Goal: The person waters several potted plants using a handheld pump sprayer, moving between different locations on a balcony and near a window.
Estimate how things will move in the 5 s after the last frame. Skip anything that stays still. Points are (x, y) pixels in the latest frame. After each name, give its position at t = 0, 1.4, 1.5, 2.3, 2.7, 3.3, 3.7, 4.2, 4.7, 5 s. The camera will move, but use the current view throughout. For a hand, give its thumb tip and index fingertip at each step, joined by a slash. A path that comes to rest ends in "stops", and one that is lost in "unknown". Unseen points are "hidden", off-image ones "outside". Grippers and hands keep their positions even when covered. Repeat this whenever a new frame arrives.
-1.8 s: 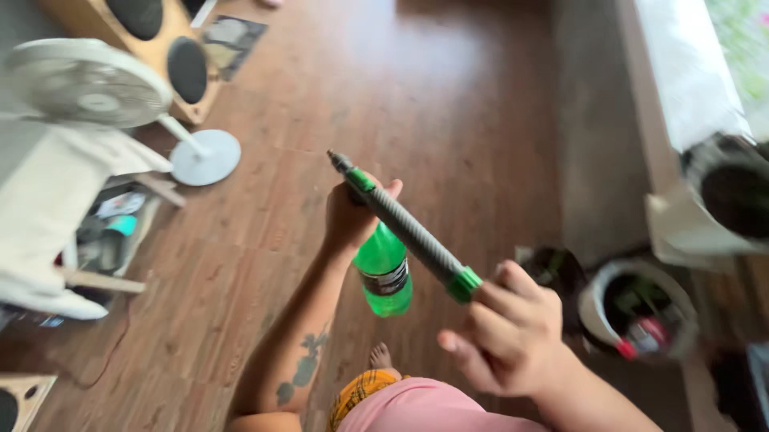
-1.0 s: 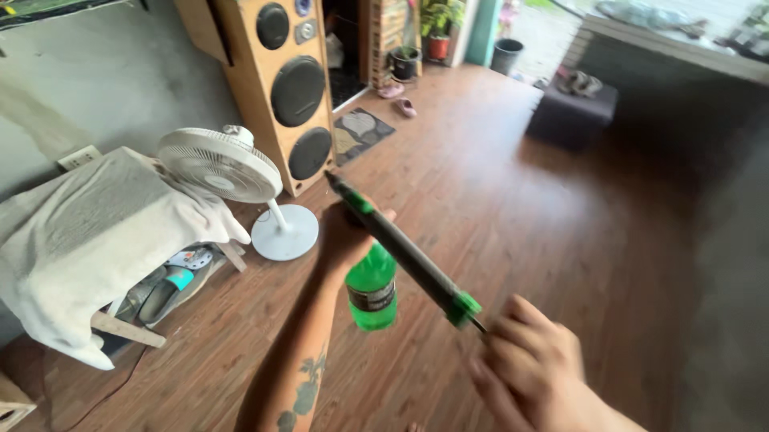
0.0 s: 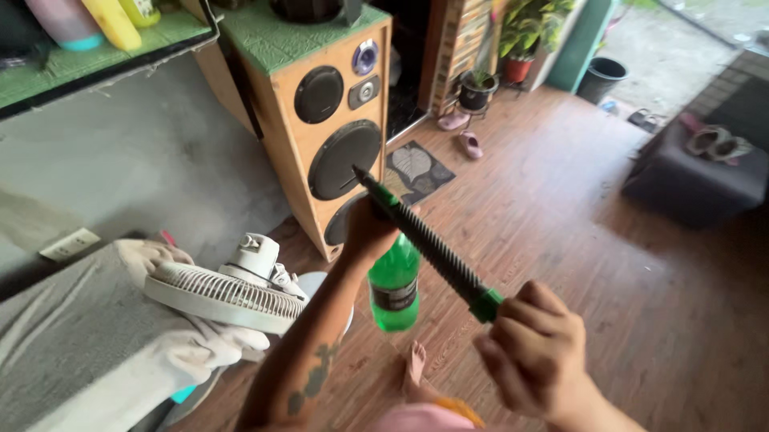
green bottle pump sprayer: (399, 238) (350, 1) (350, 2) outside outside outside outside outside (351, 20) (347, 20)
left hand: (414, 203)/(396, 210) outside outside outside outside outside outside outside outside outside
right hand: (489, 326)/(506, 343) (336, 55)/(354, 28) (337, 57)/(354, 29) (339, 46)/(348, 27) (337, 43)/(350, 23) (336, 36)/(346, 13) (339, 43)/(351, 17) (340, 50)/(346, 27) (344, 56)/(349, 43) (340, 54)/(345, 43)

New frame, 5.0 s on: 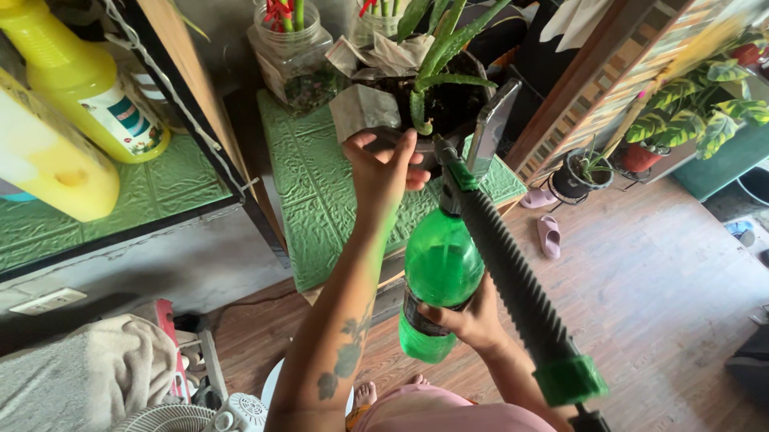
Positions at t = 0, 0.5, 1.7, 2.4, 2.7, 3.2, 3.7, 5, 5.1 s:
green bottle pump sprayer: (454, 234) (457, 217) (472, 211) (479, 211) (482, 215) (475, 243) (483, 236) (462, 228) (467, 232)
left hand: (410, 136)/(376, 137) (401, 132)/(366, 131) (460, 184)/(461, 145) (470, 182)/(475, 144) (472, 189)/(476, 151) (466, 215)/(469, 180) (473, 204)/(481, 169) (469, 210)/(442, 172) (464, 211)/(440, 165)
right hand: (424, 308)/(439, 260) (425, 294)/(466, 222) (430, 296)/(466, 217) (430, 292)/(472, 211) (432, 299)/(472, 221) (431, 320)/(472, 243) (428, 308)/(472, 228) (413, 304)/(464, 230) (416, 306)/(466, 229)

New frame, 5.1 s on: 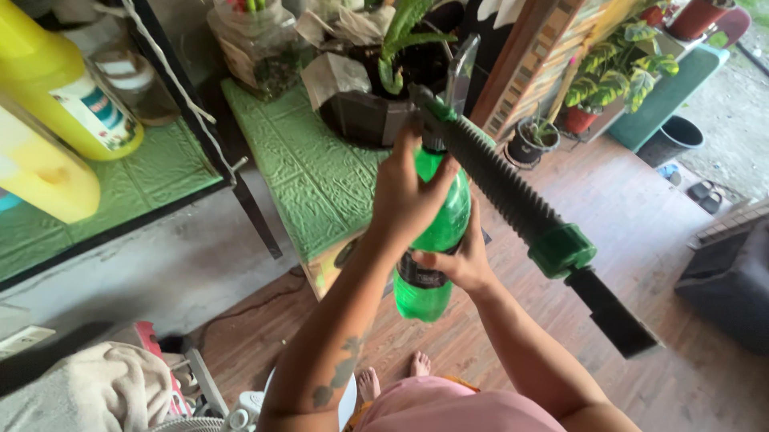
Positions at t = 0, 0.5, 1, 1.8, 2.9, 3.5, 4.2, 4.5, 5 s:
green bottle pump sprayer: (457, 178) (486, 223) (616, 271) outside outside outside outside stops
left hand: (453, 154)/(425, 117) (504, 210)/(488, 198) (650, 258)/(621, 257) outside outside outside outside outside outside
right hand: (420, 255)/(451, 182) (441, 287)/(452, 210) (696, 332)/(703, 303) outside outside outside outside outside outside

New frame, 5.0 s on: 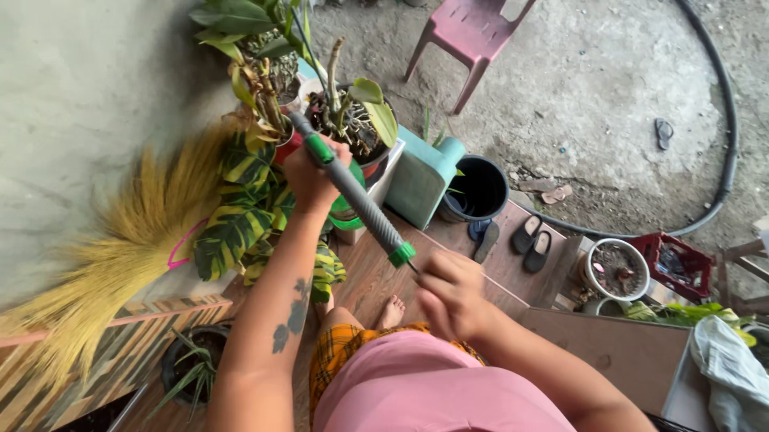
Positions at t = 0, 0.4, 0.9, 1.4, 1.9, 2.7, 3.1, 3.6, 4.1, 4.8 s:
green bottle pump sprayer: (346, 192) (342, 183) (343, 179) (390, 180) (348, 159) (287, 144) (296, 142) (312, 141) (299, 156) (331, 171)
left hand: (344, 144)/(333, 148) (337, 137)/(329, 140) (338, 135)/(333, 140) (396, 137)/(376, 142) (325, 115)/(309, 72) (249, 90)/(232, 63) (266, 94)/(251, 64) (280, 96)/(269, 68) (272, 116)/(259, 90) (315, 141)/(309, 118)
right hand: (422, 302)/(425, 294) (426, 297)/(429, 290) (441, 303)/(441, 299) (359, 255)/(395, 178) (328, 234)/(369, 160) (291, 218)/(345, 146) (298, 225)/(353, 152) (307, 221)/(359, 148) (297, 229)/(340, 157) (319, 235)/(359, 181)

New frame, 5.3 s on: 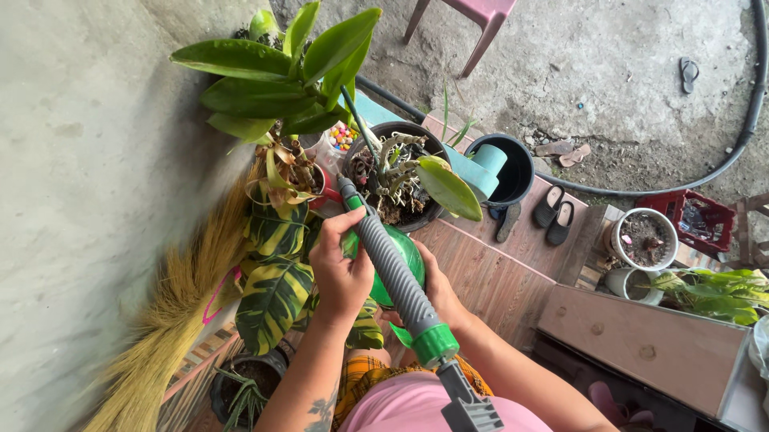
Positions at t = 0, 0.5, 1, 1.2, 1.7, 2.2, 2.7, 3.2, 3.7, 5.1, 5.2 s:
green bottle pump sprayer: (387, 257) (390, 250) (390, 251) (388, 250) (388, 258) (391, 278) (393, 308) (400, 306) (420, 314) (414, 334) (421, 331)
left hand: (367, 229)/(359, 211) (373, 222)/(363, 206) (372, 224)/(361, 207) (370, 223)/(358, 207) (368, 231)/(357, 215) (368, 256)/(359, 239) (371, 289)/(357, 276) (373, 284)/(362, 272) (401, 297)/(390, 282) (395, 329)/(382, 324) (398, 320)/(385, 314)
right hand: (386, 319)/(414, 238) (386, 310)/(413, 233) (389, 304)/(415, 234) (386, 308)/(413, 233) (388, 320)/(416, 240) (395, 340)/(419, 259) (401, 368)/(417, 281) (401, 358)/(426, 272) (405, 360)/(436, 260) (405, 385)/(444, 267) (403, 387)/(444, 268)

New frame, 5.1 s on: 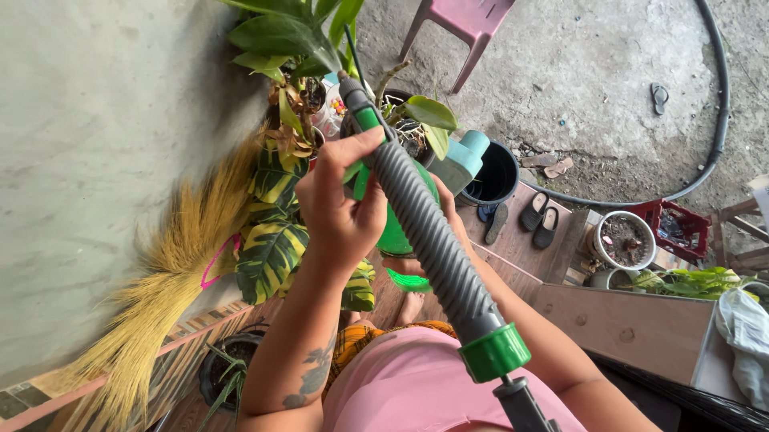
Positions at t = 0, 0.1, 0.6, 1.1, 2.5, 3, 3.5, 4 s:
green bottle pump sprayer: (399, 198) (404, 191) (441, 227) (449, 236) (433, 239) (438, 246) (456, 256) (426, 255)
left hand: (383, 162)/(373, 135) (385, 154)/(376, 127) (430, 190)/(424, 167) (438, 204)/(430, 183) (421, 207)/(418, 186) (432, 210)/(430, 188) (449, 226)/(446, 207) (411, 229)/(406, 213)
right hand: (391, 269)/(426, 170) (389, 264)/(426, 165) (426, 288)/(461, 202) (432, 299)/(469, 216) (412, 294)/(459, 227) (403, 293)/(456, 230) (431, 308)/(472, 242) (422, 310)/(450, 238)

